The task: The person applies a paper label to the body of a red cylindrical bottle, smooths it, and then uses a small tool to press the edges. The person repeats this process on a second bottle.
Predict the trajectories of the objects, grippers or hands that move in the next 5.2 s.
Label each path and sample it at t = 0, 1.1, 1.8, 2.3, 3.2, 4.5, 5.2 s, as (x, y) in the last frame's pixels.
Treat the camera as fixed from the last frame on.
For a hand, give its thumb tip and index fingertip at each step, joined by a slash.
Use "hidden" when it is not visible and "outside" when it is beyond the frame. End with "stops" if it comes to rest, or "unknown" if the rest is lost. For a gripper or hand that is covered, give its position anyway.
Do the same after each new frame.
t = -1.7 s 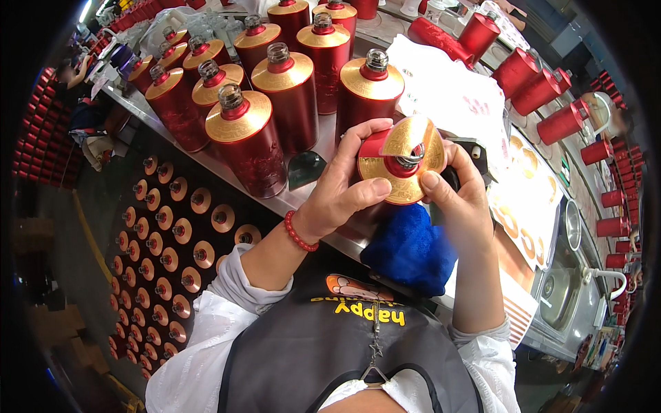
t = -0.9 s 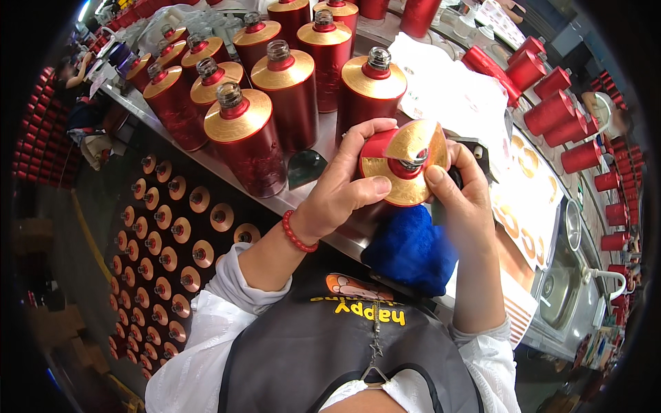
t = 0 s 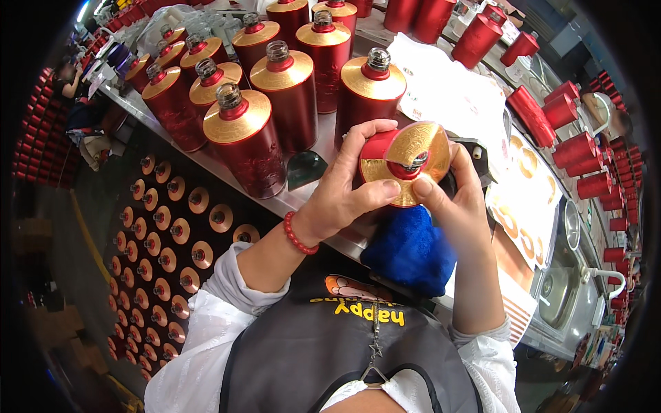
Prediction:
red bottle with gold shoulder: (398, 173) (398, 171) (406, 176) (408, 177) (403, 174) (400, 173) (383, 180)
left hand: (395, 185)/(392, 128) (400, 207)/(409, 187) (397, 211)/(407, 201) (422, 224)/(393, 145) (408, 191)/(375, 123) (402, 186)/(384, 128) (358, 157)/(367, 122)
right hand: (417, 180)/(424, 156) (411, 178)/(424, 167) (426, 178)/(426, 166) (426, 178)/(429, 165) (418, 176)/(429, 170) (418, 170)/(431, 171) (430, 172)/(417, 148)

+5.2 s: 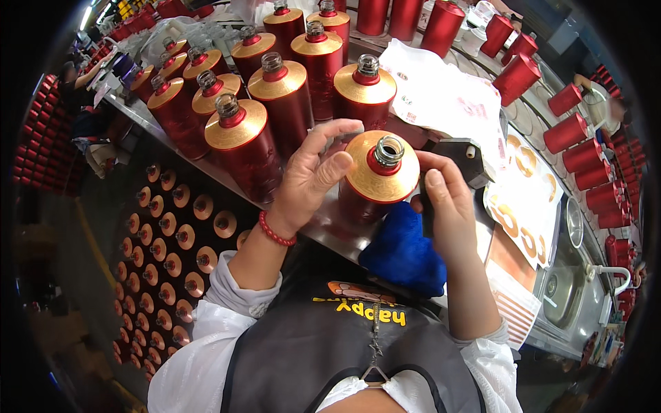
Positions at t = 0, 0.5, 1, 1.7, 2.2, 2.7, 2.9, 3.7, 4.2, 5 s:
green scraper with black grip: (426, 201) (425, 192) (428, 194) (420, 190) (420, 193) (389, 196) (394, 234) (415, 154) (434, 141) (430, 140)
left hand: (349, 157)/(359, 124) (369, 184)/(361, 128) (376, 191)/(362, 133) (369, 186)/(363, 135) (353, 176)/(363, 136) (381, 220)/(351, 132) (382, 220)/(351, 132) (378, 212)/(360, 136) (378, 219)/(371, 139) (377, 212)/(379, 137)
right hand: (422, 171)/(409, 148) (405, 185)/(411, 163) (404, 186)/(410, 161) (388, 188)/(403, 147) (386, 191)/(402, 147) (413, 204)/(406, 196) (401, 232)/(404, 219) (417, 139)/(419, 113) (419, 131)/(423, 113) (416, 127)/(418, 114)

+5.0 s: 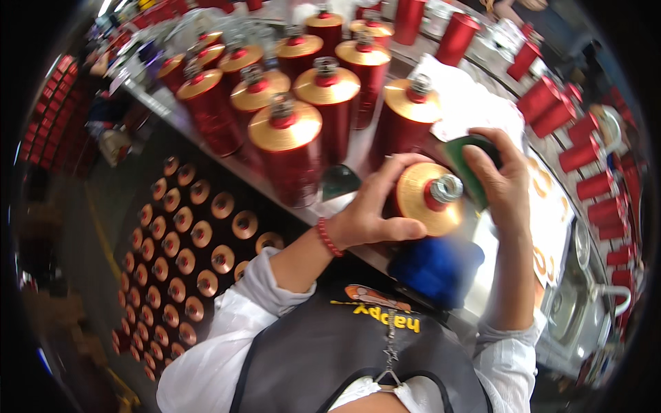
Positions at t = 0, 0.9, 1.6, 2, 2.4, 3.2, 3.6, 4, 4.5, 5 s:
red bottle with gold shoulder: (421, 201) (414, 220) (442, 228) (440, 227) (436, 222) (422, 209) (423, 206) (420, 198) (415, 195) (415, 192)
green scraper with black grip: (471, 165) (439, 152) (467, 182) (467, 186) (466, 177) (461, 225) (426, 252) (410, 225) (427, 220) (440, 222)
left hand: (423, 232)/(422, 157) (413, 240)/(407, 161) (424, 260)/(427, 243) (434, 261)/(440, 256) (443, 266)/(423, 173) (424, 253)/(418, 164) (421, 248)/(414, 160) (436, 231)/(395, 162) (427, 228)/(393, 159) (427, 226)/(392, 156)
right hand: (460, 153)/(460, 138) (441, 157)/(438, 133) (465, 171)/(461, 160) (468, 173)/(464, 164) (460, 169)/(458, 153) (465, 237)/(478, 224) (441, 258)/(447, 244) (418, 254)/(415, 241) (434, 242)/(433, 228) (443, 238)/(449, 220)

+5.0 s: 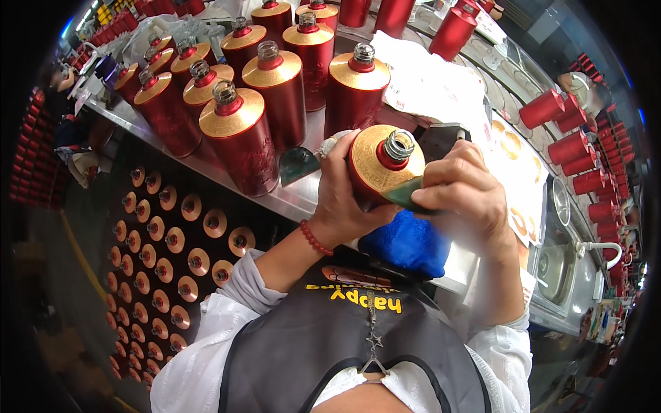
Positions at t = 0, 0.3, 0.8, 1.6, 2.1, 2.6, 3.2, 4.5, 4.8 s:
red bottle with gold shoulder: (382, 168) (380, 172) (381, 174) (389, 179) (396, 185) (455, 238) (451, 210) (451, 206) (456, 212)
green scraper with black grip: (411, 195) (435, 160) (426, 136) (427, 138) (390, 106) (490, 226) hidden hidden hidden
clear label with gold lettering: hidden hidden hidden hidden hidden hidden (497, 146) (492, 100) (510, 128)
left hand: (400, 202)/(354, 134) (394, 214)/(358, 135) (377, 224)/(383, 131) (389, 214)/(381, 138) (383, 226)/(392, 141) (488, 194)/(476, 186) (466, 176)/(447, 158) (447, 172)/(434, 147) (509, 153)/(516, 108)
right hand: (417, 212)/(419, 193) (424, 162)/(430, 147) (414, 131)/(416, 124) (412, 134)/(413, 122) (385, 117)/(383, 98) (483, 227)/(497, 182) (505, 136)/(496, 123) (506, 86)/(507, 91) (529, 96)/(522, 100)

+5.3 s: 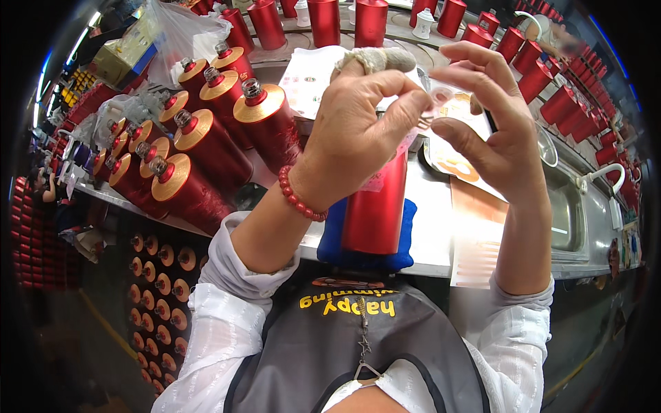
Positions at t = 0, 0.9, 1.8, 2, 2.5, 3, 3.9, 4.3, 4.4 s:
red bottle with gold shoulder: (376, 201) (376, 201) (376, 201) (376, 201) (374, 184) (378, 191) stops
clear label with gold lettering: (387, 165) (427, 207) (383, 187) (382, 186) (381, 194) (383, 200) (380, 190) (381, 195) (382, 197)
left hand: (426, 103)/(423, 112) (350, 249)/(346, 172) (372, 231)/(374, 188) (385, 196)/(384, 150) (369, 154)/(361, 133) (381, 151)/(367, 135) (373, 237)/(372, 163) (368, 156)/(359, 129) (375, 154)/(364, 131)
right hand: (429, 125)/(443, 91) (462, 191)/(477, 175) (396, 124)/(403, 120) (406, 154)/(400, 130) (400, 170)/(410, 135) (400, 164)/(412, 137) (386, 234)/(399, 178) (399, 170)/(416, 141) (396, 163)/(413, 138)

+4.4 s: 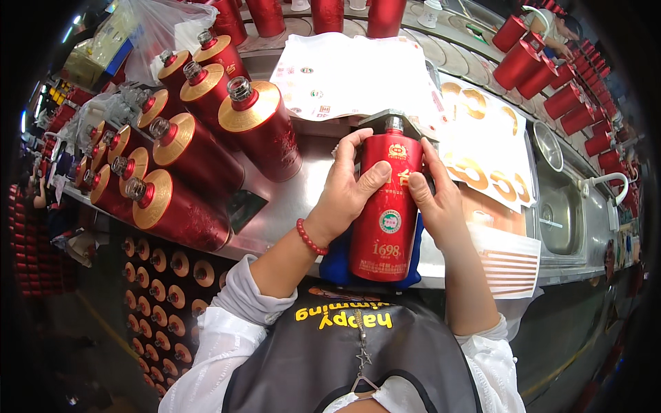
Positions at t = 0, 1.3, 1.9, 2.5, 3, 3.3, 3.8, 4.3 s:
green scraper with black grip: hidden (426, 233) (426, 233) (426, 233) (392, 177) (384, 236) (421, 184) (352, 199)
clear label with gold lettering: (389, 211) (390, 209) (390, 206) (388, 210) (388, 210) (388, 196) (391, 212) (401, 160)
left hand: (383, 165)/(369, 134) (369, 245)/(372, 167) (375, 266)/(360, 166) (372, 182)/(369, 136) (335, 250)/(316, 194) (376, 272)/(353, 193) (376, 273)/(355, 193) (385, 276)/(362, 190)
right hand: (407, 177)/(424, 143) (398, 248)/(426, 171) (393, 270)/(421, 177) (421, 230)/(431, 182) (392, 190)/(393, 173) (385, 232)/(390, 217) (424, 154)/(425, 152) (382, 190)/(382, 180)

